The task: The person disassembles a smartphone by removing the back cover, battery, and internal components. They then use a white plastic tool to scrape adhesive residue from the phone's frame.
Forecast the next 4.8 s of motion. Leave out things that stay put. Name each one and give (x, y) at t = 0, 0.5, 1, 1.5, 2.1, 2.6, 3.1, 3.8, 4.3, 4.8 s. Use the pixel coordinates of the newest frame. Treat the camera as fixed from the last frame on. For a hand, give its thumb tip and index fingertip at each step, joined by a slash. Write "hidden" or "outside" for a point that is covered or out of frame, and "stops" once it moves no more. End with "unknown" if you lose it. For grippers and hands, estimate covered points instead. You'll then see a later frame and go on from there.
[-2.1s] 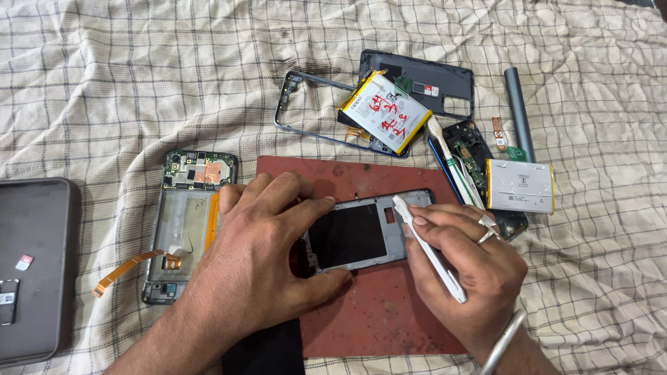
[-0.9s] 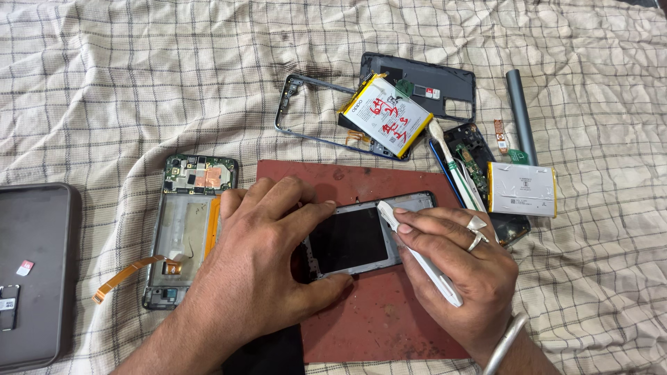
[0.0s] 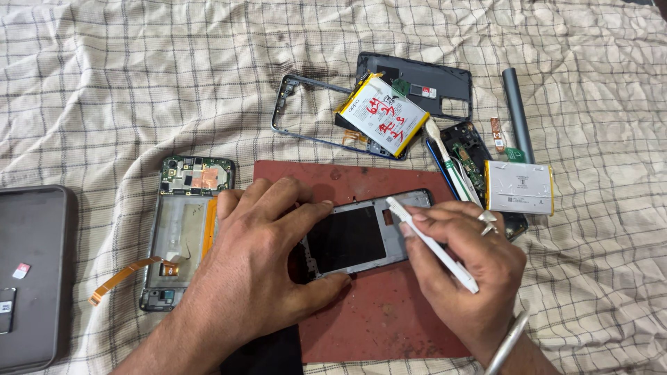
white plastic scraping tool: (432, 245) (448, 242) (432, 247) (431, 249) (430, 248) (424, 254) (421, 253) (431, 250) (445, 243) (452, 239)
left hand: (340, 288)/(330, 215) (339, 288)/(330, 215) (339, 288)/(330, 214) (339, 289)/(330, 218) (341, 287)/(330, 216) (342, 287)/(331, 216) (343, 288)/(332, 215) (346, 287)/(334, 214) (342, 290)/(327, 221) (357, 296)/(335, 225)
right hand: (412, 233)/(418, 226) (424, 225)/(430, 222) (414, 236)/(416, 227) (412, 237)/(414, 228) (414, 236)/(419, 229) (405, 241)/(404, 222) (404, 243)/(403, 226) (412, 238)/(416, 227) (418, 228)/(427, 219) (423, 223)/(432, 221)

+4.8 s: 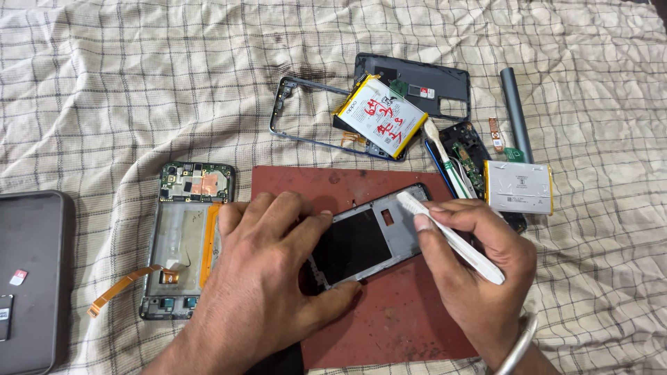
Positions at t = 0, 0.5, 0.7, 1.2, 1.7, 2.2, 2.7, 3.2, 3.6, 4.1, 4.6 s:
white plastic scraping tool: (450, 237) (440, 233) (440, 234) (441, 234) (437, 234) (439, 233) (444, 231) (451, 229) (449, 229) (451, 241) (441, 243)

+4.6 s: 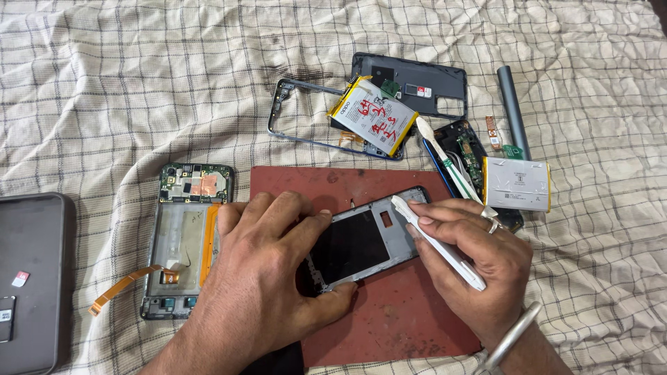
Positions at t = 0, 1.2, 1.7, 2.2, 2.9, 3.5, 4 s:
white plastic scraping tool: (438, 244) (457, 231) (451, 232) (459, 229) (464, 230) (473, 231) (500, 199)
gray phone frame with black pad: (361, 241) (360, 240) (361, 240) (360, 240) (361, 240) (363, 239) (365, 223)
left hand: (351, 296)/(332, 224) (349, 295)/(331, 225) (351, 294)/(332, 224) (351, 294)/(332, 222) (347, 296)/(329, 226) (349, 297)/(329, 225) (344, 271)/(331, 196)
right hand: (419, 231)/(421, 226) (430, 217)/(440, 204) (426, 222)/(433, 213) (431, 216)/(441, 211) (438, 213)/(449, 210) (448, 212)/(461, 204) (471, 201)/(469, 192)

